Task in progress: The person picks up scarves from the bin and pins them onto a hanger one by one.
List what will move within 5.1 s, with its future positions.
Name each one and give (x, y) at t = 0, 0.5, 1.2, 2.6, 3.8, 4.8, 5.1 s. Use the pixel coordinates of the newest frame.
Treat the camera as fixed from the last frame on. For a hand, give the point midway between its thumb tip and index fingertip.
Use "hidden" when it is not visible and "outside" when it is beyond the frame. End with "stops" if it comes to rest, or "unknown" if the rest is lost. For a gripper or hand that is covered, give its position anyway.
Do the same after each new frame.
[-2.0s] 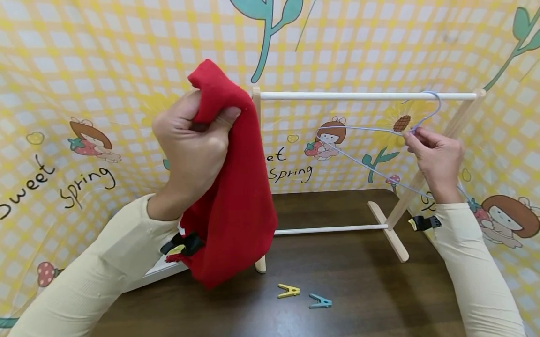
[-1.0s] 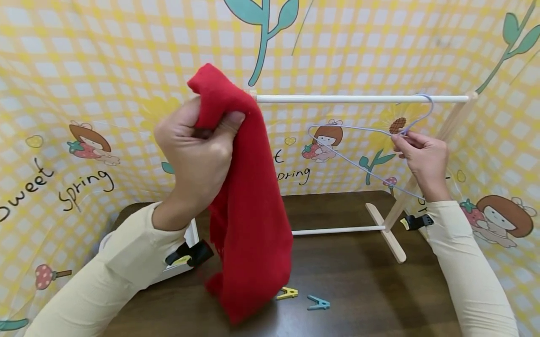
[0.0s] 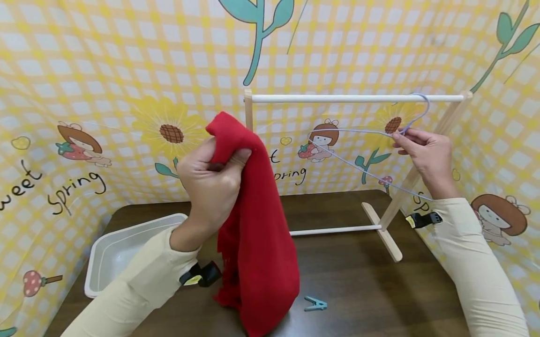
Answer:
red scarf: (260, 232) (261, 240) (259, 242) (272, 241) (282, 234) (297, 223) (305, 217)
light purple wire hanger: (384, 134) (384, 133) (383, 132) (394, 126) (359, 167) (341, 181) (343, 178)
left hand: (237, 146) (241, 159) (242, 163) (258, 166) (267, 153) (291, 138) (298, 132)
right hand: (384, 132) (384, 131) (382, 134) (394, 130) (358, 168) (339, 179) (342, 177)

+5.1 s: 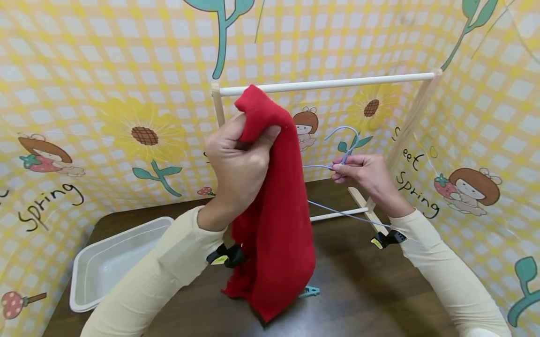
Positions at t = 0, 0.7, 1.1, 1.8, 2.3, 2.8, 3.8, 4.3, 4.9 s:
red scarf: (280, 211) (286, 203) (293, 190) (311, 181) (310, 205) (309, 215) (312, 227) (313, 228) (314, 235)
light purple wire hanger: (323, 167) (324, 162) (327, 160) (345, 155) (337, 159) (332, 159) (329, 149) (324, 154) (322, 158)
left hand: (266, 124) (279, 110) (288, 90) (309, 78) (304, 111) (301, 135) (295, 164) (298, 164) (294, 170)
right hand: (323, 166) (321, 161) (323, 158) (324, 166) (322, 161) (328, 158) (330, 152) (326, 156) (324, 161)

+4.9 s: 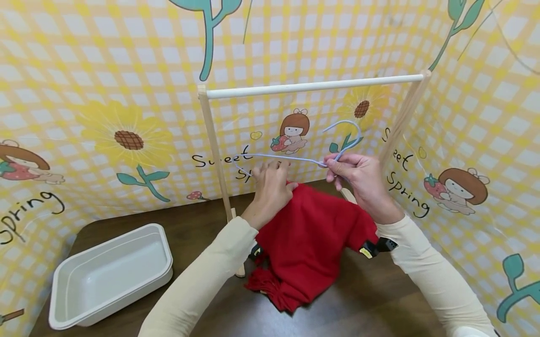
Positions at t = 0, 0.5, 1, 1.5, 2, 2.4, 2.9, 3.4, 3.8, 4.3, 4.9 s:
red scarf: (307, 239) (307, 242) (306, 243) (303, 242) (300, 240) (287, 232) (289, 226) (293, 212) (291, 220) (290, 231) (287, 235)
light purple wire hanger: (314, 161) (315, 164) (309, 163) (309, 161) (312, 169) (314, 171) (320, 176) (322, 172) (309, 166) (304, 164) (297, 167)
left hand: (286, 173) (261, 194) (274, 211) (275, 214) (277, 194) (270, 166) (269, 148) (269, 134) (257, 153) (266, 177) (261, 184)
right hand: (316, 164) (316, 165) (309, 163) (311, 162) (312, 169) (314, 172) (308, 173) (306, 180) (307, 169) (305, 165) (298, 172)

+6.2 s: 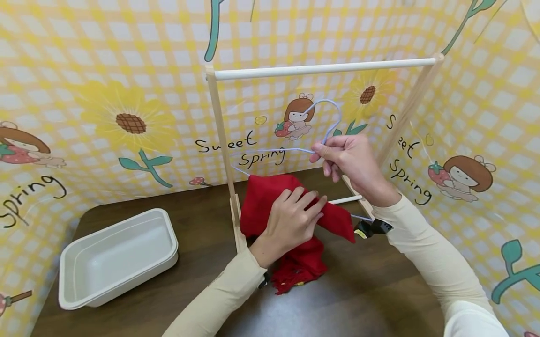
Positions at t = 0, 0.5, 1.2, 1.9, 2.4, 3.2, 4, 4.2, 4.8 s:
red scarf: (263, 201) (273, 211) (306, 242) (306, 237) (303, 231) (300, 223) (316, 223) (313, 223) (308, 219)
light purple wire hanger: (302, 150) (310, 154) (303, 165) (298, 164) (296, 161) (324, 138) (338, 131) (337, 137) (347, 137)
left hand: (314, 204) (319, 204) (321, 193) (307, 179) unknown
right hand: (304, 152) (309, 156) (303, 166) (297, 168) (297, 167) (326, 140) (341, 133) (341, 140) (349, 139)

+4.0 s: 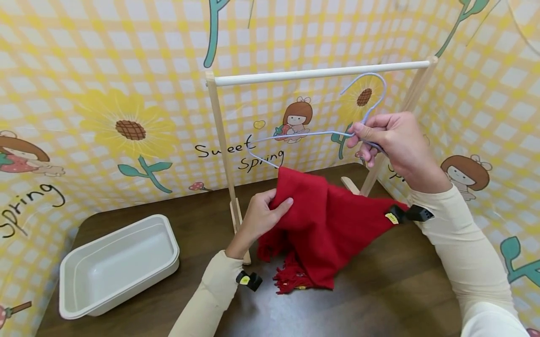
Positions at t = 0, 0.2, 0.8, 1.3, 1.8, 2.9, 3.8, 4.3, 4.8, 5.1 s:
red scarf: (317, 225) (314, 225) (309, 221) (305, 216) (322, 215) (322, 239) (311, 243) (305, 226) (301, 208) (301, 205)
light purple wire hanger: (337, 133) (336, 139) (347, 139) (347, 131) (347, 123) (320, 155) (311, 155) (321, 139) (337, 115) (338, 109)
left hand: (282, 198) (274, 193) (258, 186) (243, 191) (304, 192) (328, 192) (300, 195) (260, 223) (271, 264) (275, 264)
right hand: (340, 135) (341, 142) (348, 140) (354, 132) (353, 123) (324, 159) (315, 159) (323, 141) (345, 119) (349, 113)

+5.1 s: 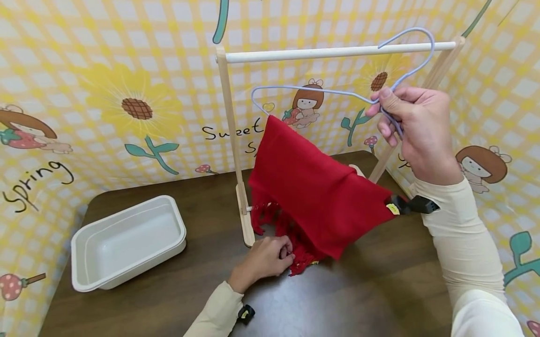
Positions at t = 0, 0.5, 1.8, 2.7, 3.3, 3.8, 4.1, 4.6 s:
red scarf: (310, 194) (314, 198) (289, 191) (295, 206) (314, 211) (314, 198) (315, 197) (320, 194)
light purple wire hanger: (354, 95) (354, 101) (349, 119) (328, 136) (336, 120) (350, 99) (350, 100) (357, 101)
left hand: (280, 249) (260, 155) (342, 196) (346, 193) (271, 246) (298, 275) (323, 272) (316, 260)
right hand: (366, 99) (363, 104) (354, 120) (333, 137) (341, 121) (357, 99) (357, 99) (364, 100)

